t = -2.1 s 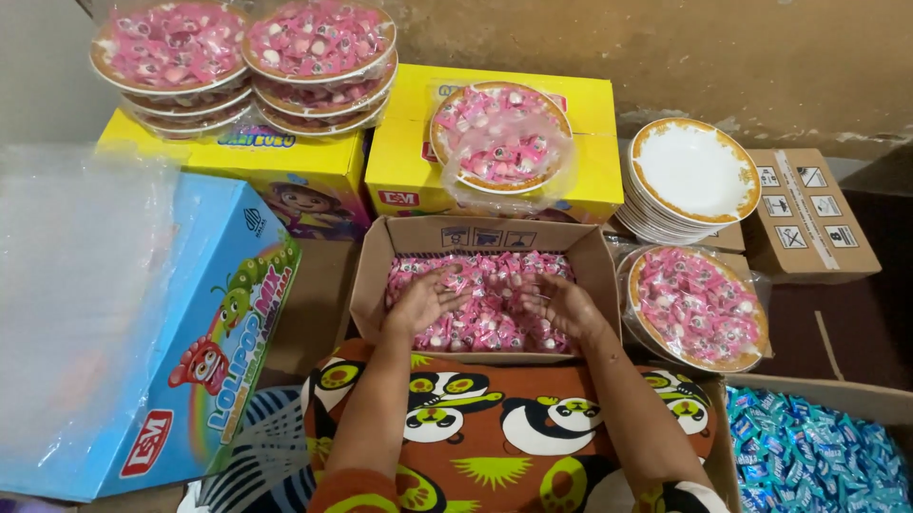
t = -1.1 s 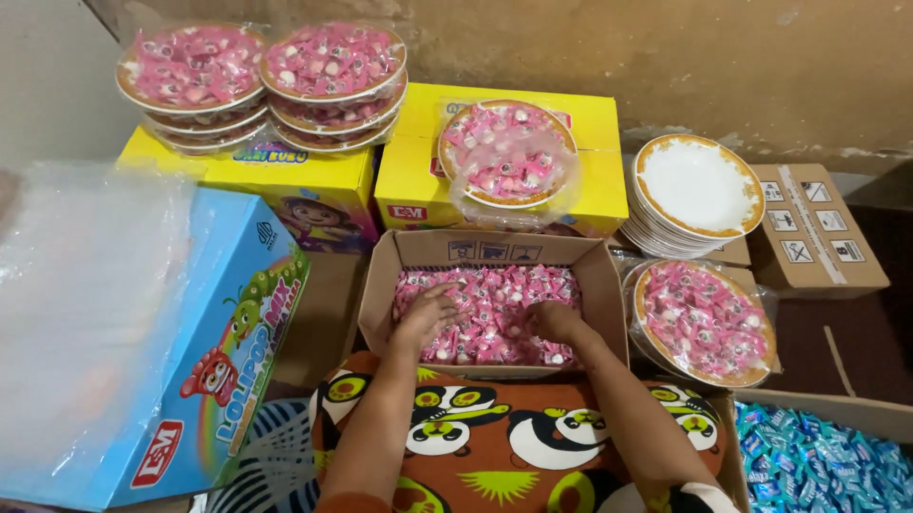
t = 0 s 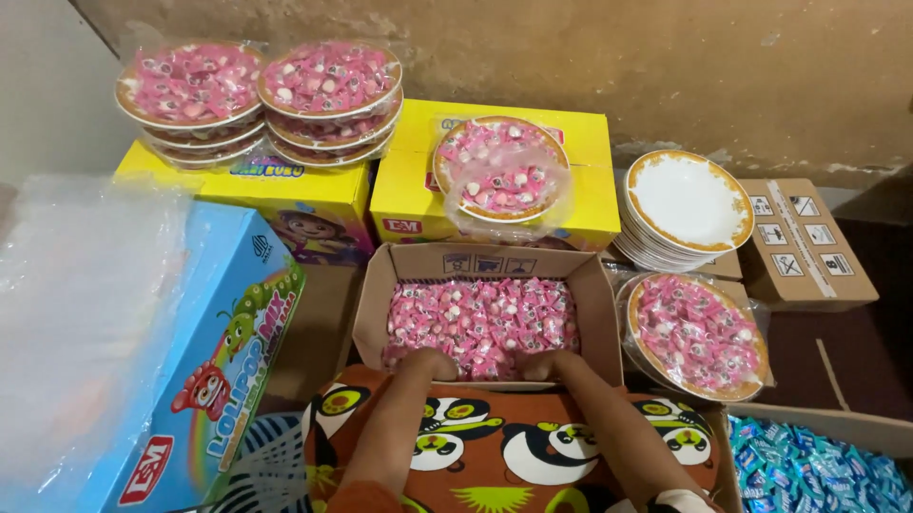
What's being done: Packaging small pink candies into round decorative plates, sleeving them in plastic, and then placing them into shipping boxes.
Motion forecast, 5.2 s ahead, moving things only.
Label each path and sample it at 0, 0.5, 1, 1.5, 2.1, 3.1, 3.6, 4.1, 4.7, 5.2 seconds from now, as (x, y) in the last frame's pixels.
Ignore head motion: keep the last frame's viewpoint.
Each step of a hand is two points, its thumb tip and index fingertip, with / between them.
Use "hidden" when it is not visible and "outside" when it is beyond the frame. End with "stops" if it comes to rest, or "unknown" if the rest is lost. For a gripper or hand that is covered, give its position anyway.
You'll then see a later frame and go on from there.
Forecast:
handful of pink candies: (485, 365) (485, 346) (503, 322) (514, 193) hidden hidden hidden hidden hidden hidden
handful of pink candies: hidden hidden hidden hidden (486, 365) (500, 319) (523, 185) hidden hidden hidden
handful of pink candies: hidden hidden hidden hidden hidden hidden hidden (486, 360) (488, 352) (502, 326)
left hand: (457, 387)/(443, 374) (457, 337)/(467, 337) (472, 325)/(474, 307) (494, 215)/(497, 196) (458, 382)/(450, 371) (470, 309)/(472, 292) (507, 208)/(509, 169) (442, 370)/(445, 369) (465, 361)/(467, 358) (468, 321)/(478, 305)
right hand: (503, 382)/(511, 358) (512, 350)/(504, 336) (550, 313)/(530, 296) (546, 214)/(539, 200) (509, 390)/(500, 380) (542, 306)/(526, 300) (548, 190)/(562, 162) (522, 373)/(512, 369) (532, 358)/(504, 339) (540, 322)/(532, 299)

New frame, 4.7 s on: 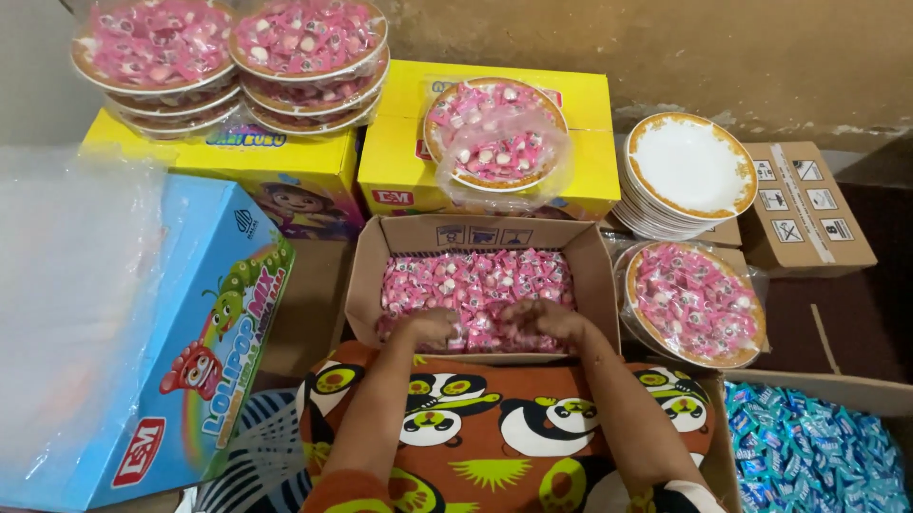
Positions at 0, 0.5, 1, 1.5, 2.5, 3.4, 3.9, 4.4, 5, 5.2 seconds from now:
handful of pink candies: (481, 328) (495, 301) (483, 314) (500, 166) hidden hidden hidden hidden hidden hidden
handful of pink candies: hidden hidden hidden hidden hidden (488, 339) (490, 305) (497, 271) hidden hidden
left hand: (458, 337)/(459, 334) (460, 298)/(470, 281) (451, 299)/(461, 280) (470, 183)/(472, 161) (466, 305)/(470, 294) (455, 365)/(448, 354) (452, 295)/(463, 284) (458, 270)/(465, 240) (465, 312)/(467, 309) (459, 351)/(443, 345)
right hand: (525, 333)/(497, 314) (534, 296)/(525, 273) (497, 359)/(507, 348) (526, 193)/(522, 188) (497, 169)/(493, 167) (523, 358)/(520, 356) (531, 279)/(520, 277) (545, 273)/(531, 246) (523, 335)/(507, 332) (507, 350)/(504, 350)

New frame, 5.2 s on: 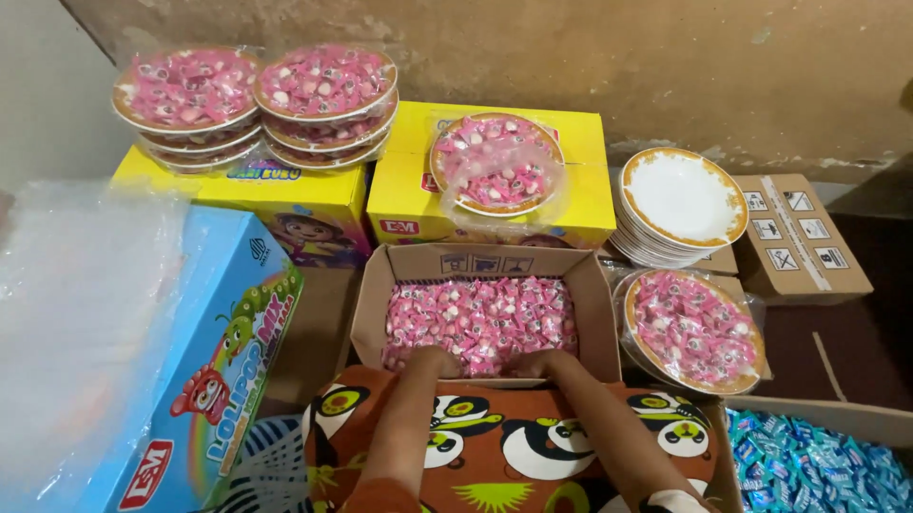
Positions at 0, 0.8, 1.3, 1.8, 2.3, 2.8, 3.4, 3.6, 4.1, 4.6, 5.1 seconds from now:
clear plastic sleeve: (502, 194) (502, 194) (502, 194) (502, 194) (502, 194) (502, 194) (502, 194) (502, 194) (502, 194) (502, 194) (504, 170)
handful of pink candies: (484, 362) (499, 304) hidden hidden hidden hidden hidden hidden hidden hidden hidden
handful of pink candies: hidden hidden hidden (489, 365) (487, 354) (516, 180) hidden hidden hidden hidden hidden
handful of pink candies: hidden hidden hidden hidden hidden hidden (488, 362) (487, 364) (497, 323) (520, 184) hidden
left hand: (462, 374)/(447, 368) (462, 315)/(476, 287) (476, 271)/(483, 260) (455, 377)/(466, 377) (459, 374)/(458, 373) (495, 201)/(495, 174) (463, 383)/(460, 367) (457, 380)/(464, 377) (466, 325)/(464, 309) (502, 205)/(510, 167) (467, 218)/(443, 180)
right hand: (510, 374)/(507, 375) (537, 304)/(521, 282) (542, 264)/(538, 254) (507, 387)/(507, 386) (512, 344)/(509, 344) (537, 184)/(554, 152) (514, 385)/(510, 385) (511, 377)/(506, 378) (524, 301)/(510, 301) (539, 203)/(540, 175) (490, 210)/(492, 202)

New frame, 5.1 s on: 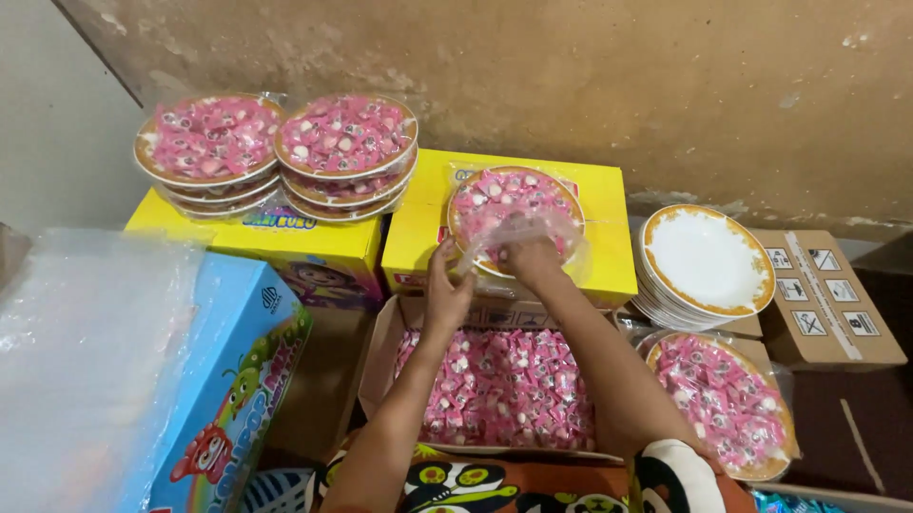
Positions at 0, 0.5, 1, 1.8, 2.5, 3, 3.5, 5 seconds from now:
clear plastic sleeve: (518, 239) (517, 230) (519, 239) (514, 255) (512, 266) (510, 271) (510, 282) (508, 287)
left hand: (477, 278)/(454, 239) (474, 275)/(467, 245) (472, 265)/(470, 242) (454, 304)/(460, 293) (432, 304)/(426, 296) (423, 329)/(420, 321) (422, 346)/(416, 334) (485, 278)/(440, 263)
right hand: (500, 260)/(502, 251) (499, 257)/(503, 238) (604, 259)/(597, 241) (581, 295)/(585, 292) (583, 300)/(585, 294) (583, 322)/(581, 311) (587, 344)/(589, 342) (574, 280)/(574, 281)

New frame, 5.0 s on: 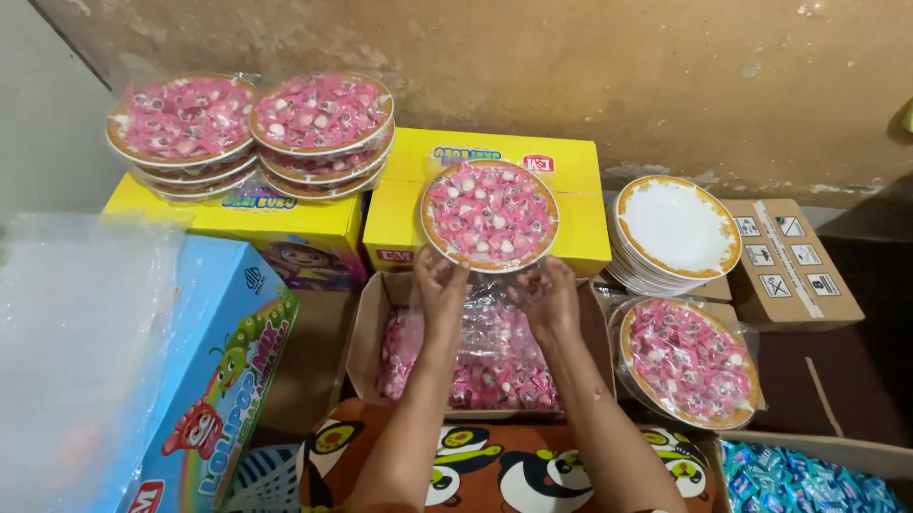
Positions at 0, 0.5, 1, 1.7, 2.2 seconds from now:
gold-rimmed plate of pink candies: (489, 215) (488, 224) (446, 245) (208, 159) (186, 76)
clear plastic sleeve: (486, 264) (489, 238) (452, 248) (216, 159) (188, 80)
left hand: (467, 260)/(423, 247) (472, 248)/(419, 241) (402, 268)/(376, 243) (127, 200)/(148, 177) (127, 107)/(98, 103)
right hand: (554, 259)/(555, 260) (528, 237)/(538, 254) (518, 267)/(503, 251) (301, 200)/(296, 189) (246, 102)/(259, 100)

